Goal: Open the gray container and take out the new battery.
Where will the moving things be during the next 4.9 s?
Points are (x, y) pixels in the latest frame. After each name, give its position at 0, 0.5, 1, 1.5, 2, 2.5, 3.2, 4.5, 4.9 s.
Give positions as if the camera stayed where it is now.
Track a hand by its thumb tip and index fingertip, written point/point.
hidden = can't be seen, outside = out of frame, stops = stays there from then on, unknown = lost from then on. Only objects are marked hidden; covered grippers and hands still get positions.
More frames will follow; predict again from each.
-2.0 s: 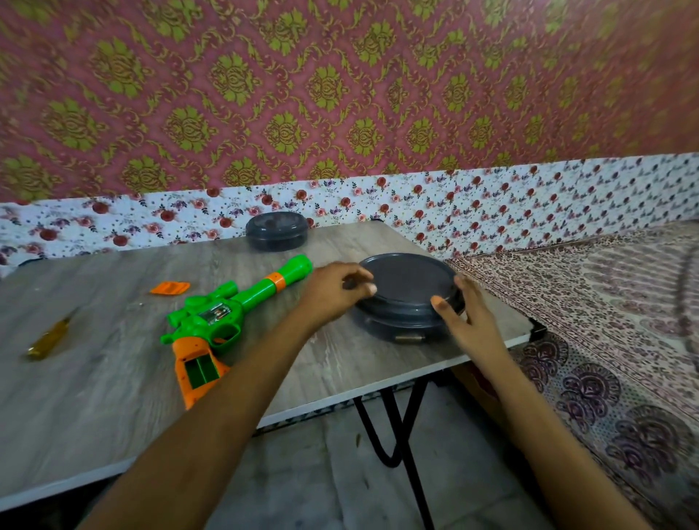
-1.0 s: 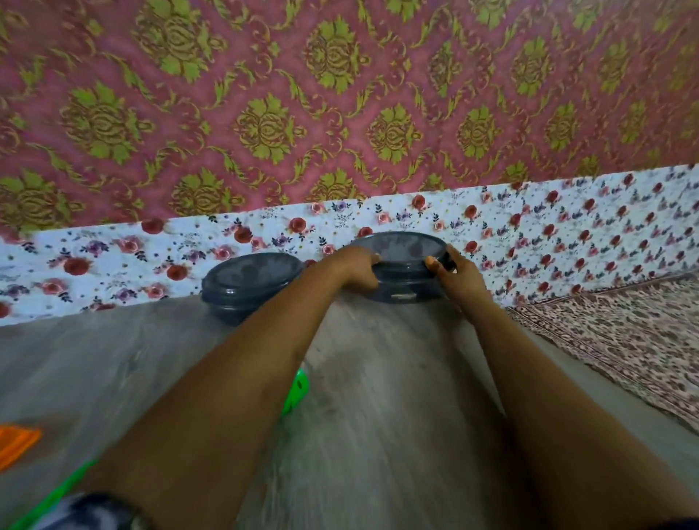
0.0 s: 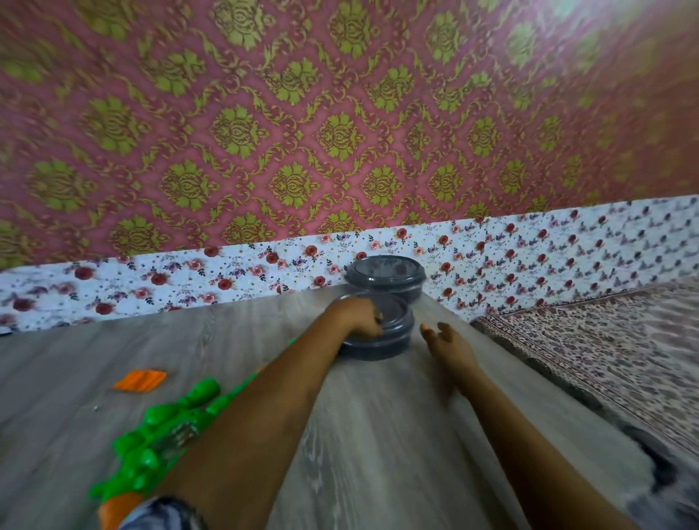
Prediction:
translucent gray container base: (375, 339) (463, 472) (462, 479) (463, 471) (440, 442) (431, 428) (430, 429) (426, 439) (426, 439)
dark gray round lid: (377, 313) (460, 403) (452, 403) (452, 400) (445, 367) (372, 312) (388, 338) (378, 340) (378, 340)
blue AA battery: hidden hidden hidden hidden (430, 419) (430, 419) (430, 419) (403, 393) (401, 382)
left hand: (380, 330)/(380, 320) (455, 429)/(471, 416) (391, 486)/(465, 417) (439, 469)/(450, 405) (422, 404)/(429, 372) (348, 315)/(343, 315) (381, 365)/(378, 352) (398, 396)/(395, 381) (399, 390)/(391, 376)
right hand: (421, 325)/(436, 321) (475, 506)/(506, 404) (442, 502)/(523, 405) (429, 492)/(515, 407) (428, 489)/(513, 405) (473, 405)/(483, 385) (470, 412)/(480, 373) (451, 439)/(451, 417) (431, 438)/(429, 417)

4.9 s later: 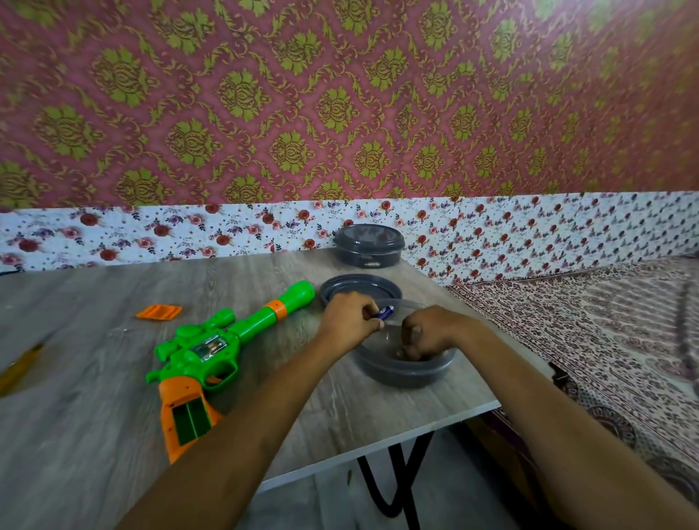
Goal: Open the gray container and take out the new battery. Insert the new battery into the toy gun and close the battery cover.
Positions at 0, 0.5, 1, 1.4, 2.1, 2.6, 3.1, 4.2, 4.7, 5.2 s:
green and orange toy gun: (210, 350) (210, 350) (210, 350) (210, 350) (210, 350) (210, 350) (204, 360) (154, 265) (133, 281) (155, 287)
blue AA battery: (384, 313) (364, 288) (248, 294) (160, 328) (128, 340) (232, 358) (241, 365) (235, 336) (199, 310) (152, 344)
blue AA battery: hidden (410, 288) (323, 315) (264, 349) (248, 372) (261, 379) (264, 374) (261, 342) (243, 305) (198, 344)
blue AA battery: hidden (418, 304) (334, 313) (285, 335) (267, 354) (273, 376) (273, 382) (268, 359) (252, 315) (206, 338)
left hand: (382, 321)/(376, 311) (367, 303)/(366, 298) (254, 308)/(253, 302) (168, 333)/(176, 303) (138, 342)/(150, 324) (239, 352)/(239, 335) (183, 343)/(183, 351) (161, 294)/(158, 287) (124, 290)/(136, 297) (146, 304)/(154, 304)
right hand: (404, 353)/(403, 342) (420, 271)/(399, 294) (317, 290)/(311, 303) (253, 326)/(250, 336) (238, 347)/(234, 363) (252, 341)/(237, 352) (244, 346)/(240, 353) (248, 318)/(246, 323) (223, 302)/(227, 298) (156, 341)/(172, 329)

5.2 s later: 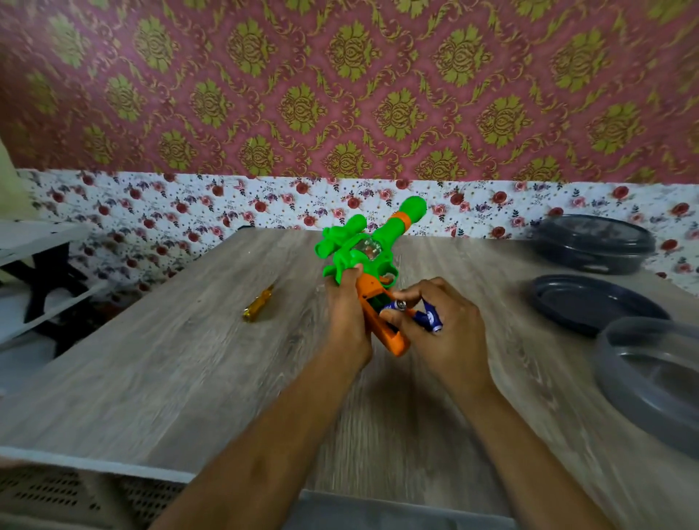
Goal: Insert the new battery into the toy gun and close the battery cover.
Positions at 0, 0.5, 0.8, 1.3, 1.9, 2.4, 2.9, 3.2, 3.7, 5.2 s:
green and orange toy gun: (368, 251) (361, 255) (355, 254) (354, 252) (358, 249) (370, 252) (359, 256) (359, 258) (386, 255) (393, 254)
blue AA battery: (391, 308) (377, 306) (373, 304) (366, 302) (367, 303) (366, 307) (366, 311) (372, 314) (383, 322) (382, 331)
blue AA battery: (423, 320) (428, 310) (435, 312) (445, 316) (451, 299) (396, 311) (380, 324) (385, 325) (391, 332) (389, 332)
blue AA battery: (434, 316) (434, 313) (445, 318) (460, 326) (465, 316) (415, 322) (424, 333) (436, 323) hidden (413, 303)
left hand: (361, 266)/(360, 268) (355, 268)/(364, 272) (346, 269)/(372, 266) (345, 266)/(360, 261) (348, 266)/(357, 260) (360, 270)/(369, 265) (351, 272)/(360, 272) (354, 273)/(356, 276) (376, 277)/(376, 277) (380, 272)/(371, 269)
right hand: (387, 306)/(394, 297) (384, 309)/(388, 303) (357, 288)/(395, 271) (456, 315)/(438, 307) (463, 278)/(450, 290) (372, 313)/(388, 301) (386, 326)/(374, 310) (388, 325)/(413, 306) (391, 333)/(413, 319) (391, 310)/(418, 293)

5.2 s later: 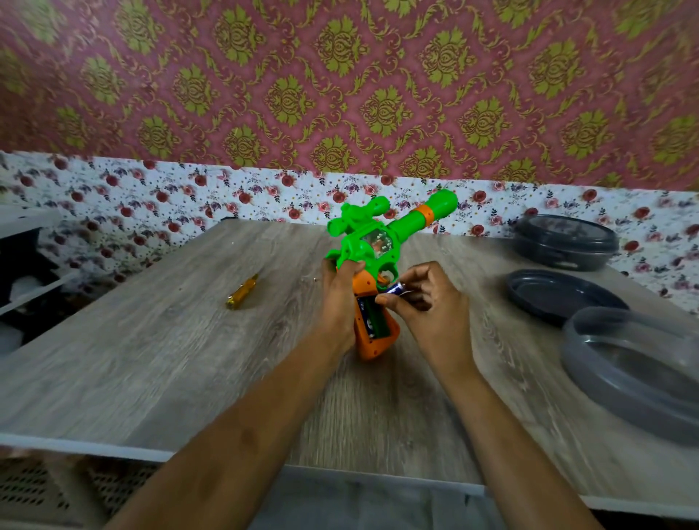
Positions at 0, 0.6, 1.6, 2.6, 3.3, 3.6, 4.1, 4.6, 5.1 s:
green and orange toy gun: (378, 245) (376, 247) (379, 239) (419, 248) (433, 246) (433, 245) (439, 244) (450, 243) (444, 245)
orange battery cover: hidden hidden (331, 268) (331, 268) (354, 272) (367, 280) (350, 280) (370, 290) (385, 306)
blue AA battery: (366, 318) hidden (366, 320) (391, 328) (405, 320) (405, 320) (404, 320) (403, 312) (403, 313)
blue AA battery: (372, 319) hidden (374, 319) (399, 327) (412, 319) (412, 319) (413, 319) (410, 313) (407, 313)
blue AA battery: (396, 290) (383, 307) (382, 316) (406, 326) (419, 318) (420, 318) (420, 318) (417, 314) (412, 313)
left hand: (365, 261)/(356, 258) (360, 266)/(353, 260) (368, 259)/(364, 261) (390, 258)/(380, 257) (362, 276)/(346, 270) (360, 272)/(353, 273) (339, 274)/(339, 255) (367, 281)/(370, 272) (383, 296)/(386, 279)
right hand: (375, 296)/(401, 279) (369, 303)/(368, 293) (403, 272)/(397, 270) (393, 292)/(397, 269) (406, 289)/(414, 270) (407, 289)/(416, 271) (407, 290)/(416, 275) (412, 283)/(428, 264) (411, 285)/(424, 261)

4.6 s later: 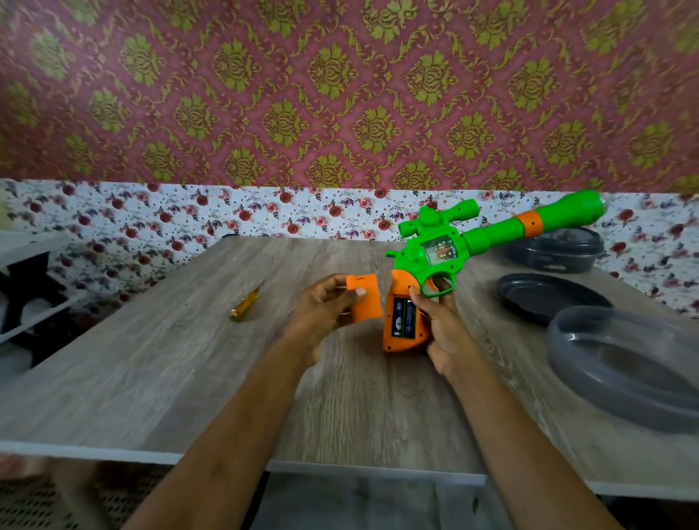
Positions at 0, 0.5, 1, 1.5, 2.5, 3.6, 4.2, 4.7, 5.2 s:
green and orange toy gun: (438, 251) (433, 253) (431, 253) (439, 252) (426, 263) (432, 269) (431, 259) stops
orange battery cover: (364, 297) (378, 312) (376, 316) (382, 313) (389, 325) (393, 323) (395, 309) stops
tiny silver screw: (314, 289) (314, 289) (314, 289) (314, 289) (314, 289) hidden (378, 290) (380, 294) (383, 298)
left hand: (362, 289)/(364, 281) (377, 303)/(379, 287) (376, 307)/(381, 298) (383, 305)/(384, 288) (373, 290)/(376, 306) (335, 295)/(333, 300) (378, 285)/(382, 289) (377, 292)/(381, 293) (381, 296)/(384, 293)
right hand: (404, 289)/(419, 271) (403, 292)/(415, 269) (404, 292)/(414, 273) (422, 274)/(398, 273) (392, 303)/(394, 287) (392, 303)/(398, 289) (394, 292)/(397, 279) stops

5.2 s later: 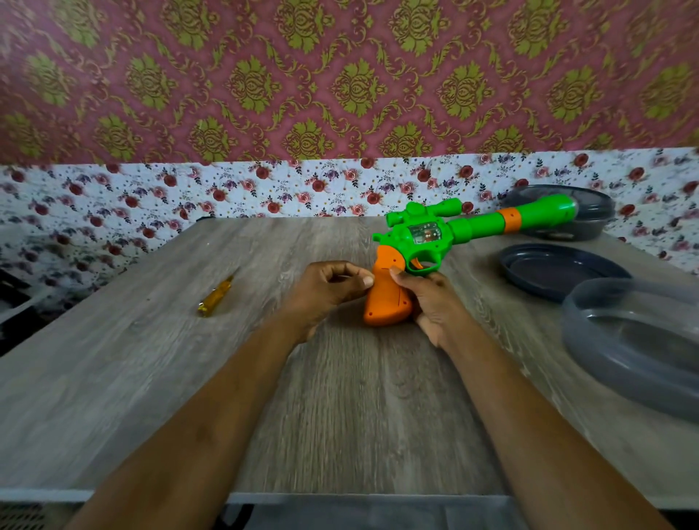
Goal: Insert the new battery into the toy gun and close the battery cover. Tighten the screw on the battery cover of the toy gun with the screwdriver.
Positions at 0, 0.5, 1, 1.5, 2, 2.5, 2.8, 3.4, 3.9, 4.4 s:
green and orange toy gun: (424, 234) (418, 229) (417, 231) (423, 230) (429, 214) (441, 215) (433, 213) (432, 213) (432, 213) (435, 208)
orange battery cover: (387, 296) (385, 298) (383, 295) (386, 291) (387, 278) (401, 276) stops
yellow-handled screwdriver: (216, 295) (216, 295) (216, 295) (222, 284) (287, 204) (340, 228) (347, 238) (356, 242) (361, 242) (370, 245)
tiny silver screw: (371, 282) (370, 288) (367, 286) (371, 281) (381, 271) (390, 263) (385, 268) (385, 270) (385, 271) hidden
left hand: (369, 279)/(372, 276) (368, 288)/(365, 275) (363, 272)/(365, 271) (217, 292)/(210, 288) (286, 197)/(276, 194) (334, 214)/(314, 187) (343, 223)/(337, 196) (355, 227)/(351, 204) (363, 231)/(362, 207) (374, 228)/(375, 186)
right hand: (385, 272)/(389, 258) (383, 273)/(387, 257) (385, 271)/(387, 254) (388, 267)/(388, 252) (389, 258)/(395, 242) (403, 255)/(405, 242) (400, 259)/(402, 240) (400, 258)/(400, 239) (396, 259)/(399, 240) (402, 257)/(401, 238)

